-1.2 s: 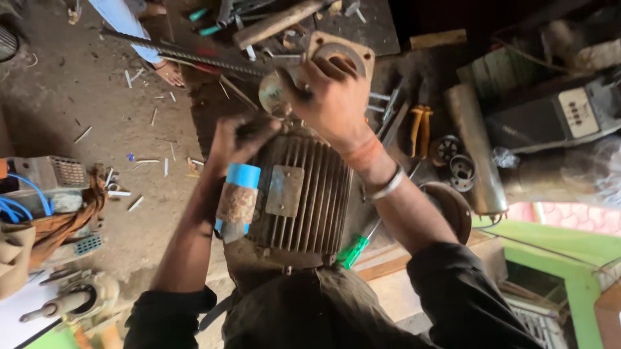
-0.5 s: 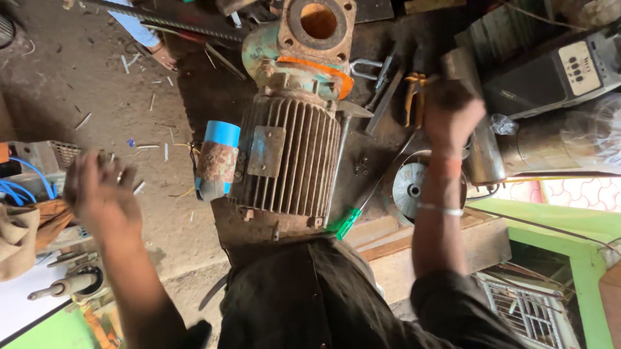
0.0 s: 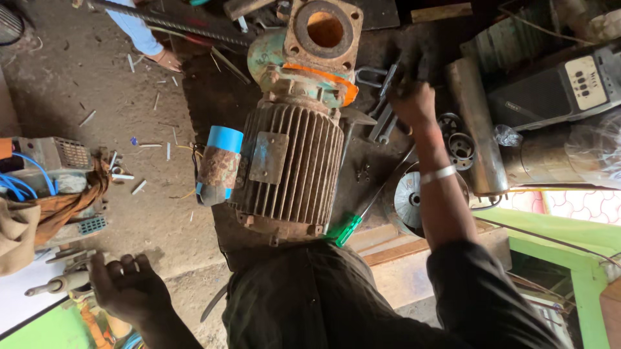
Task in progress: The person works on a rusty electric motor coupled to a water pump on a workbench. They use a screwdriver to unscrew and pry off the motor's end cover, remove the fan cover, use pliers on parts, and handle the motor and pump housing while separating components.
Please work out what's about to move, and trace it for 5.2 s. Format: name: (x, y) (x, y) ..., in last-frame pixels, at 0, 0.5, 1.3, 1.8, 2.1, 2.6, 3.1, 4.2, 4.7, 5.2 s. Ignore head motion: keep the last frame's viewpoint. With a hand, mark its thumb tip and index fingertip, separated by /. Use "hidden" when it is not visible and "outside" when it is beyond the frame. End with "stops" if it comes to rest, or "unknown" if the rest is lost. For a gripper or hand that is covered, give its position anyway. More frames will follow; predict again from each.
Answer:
dark steel pliers: hidden (436, 89) (435, 216) (388, 146) (384, 145) (388, 146) (388, 142) (368, 225) (335, 251) (401, 114)
small dark metal socket: hidden (158, 293) (219, 256) (251, 237) (247, 237) (247, 238) (248, 238) (273, 221) (265, 260) (247, 270)
left hand: (95, 264)/(101, 264) (166, 255)/(176, 255) (266, 244)/(274, 254) (266, 216)/(260, 216) (268, 218)/(254, 224) (270, 216)/(259, 225) (271, 217)/(260, 223) (243, 198)/(275, 218) (291, 236)/(275, 231) (261, 236)/(252, 246)
right hand: (386, 85)/(395, 85) (434, 87)/(438, 82) (409, 186)/(407, 198) (362, 129)/(358, 130) (357, 125)/(357, 127) (363, 126)/(363, 130) (364, 126)/(362, 130) (348, 227)/(346, 216) (306, 263)/(308, 248) (385, 143)/(382, 119)

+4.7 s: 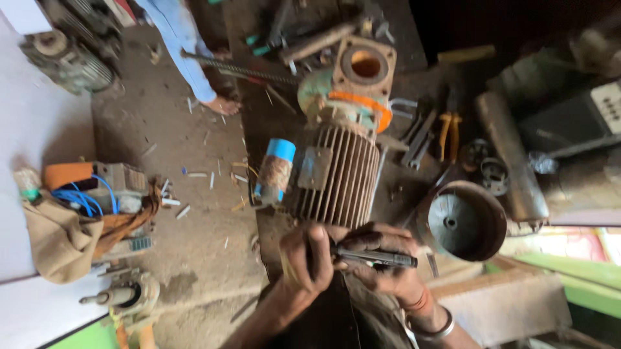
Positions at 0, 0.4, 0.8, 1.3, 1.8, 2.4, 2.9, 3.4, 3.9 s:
dark steel pliers: (374, 257) (432, 142) (430, 135) (427, 122) hidden hidden hidden hidden hidden
small dark metal socket: (312, 256) (293, 271) hidden hidden hidden hidden hidden hidden hidden
left hand: (335, 237)/(322, 230) (306, 240)/(298, 250) (208, 278)/(217, 287) (164, 260)/(164, 253) (75, 216)/(71, 206) (31, 66)/(35, 63) outside outside outside
right hand: (346, 267)/(349, 253) (417, 168)/(415, 146) (438, 117)/(459, 108) (452, 160)/(455, 159) (205, 182)/(211, 191) (100, 48)/(102, 46) (150, 38)/(155, 43) outside outside

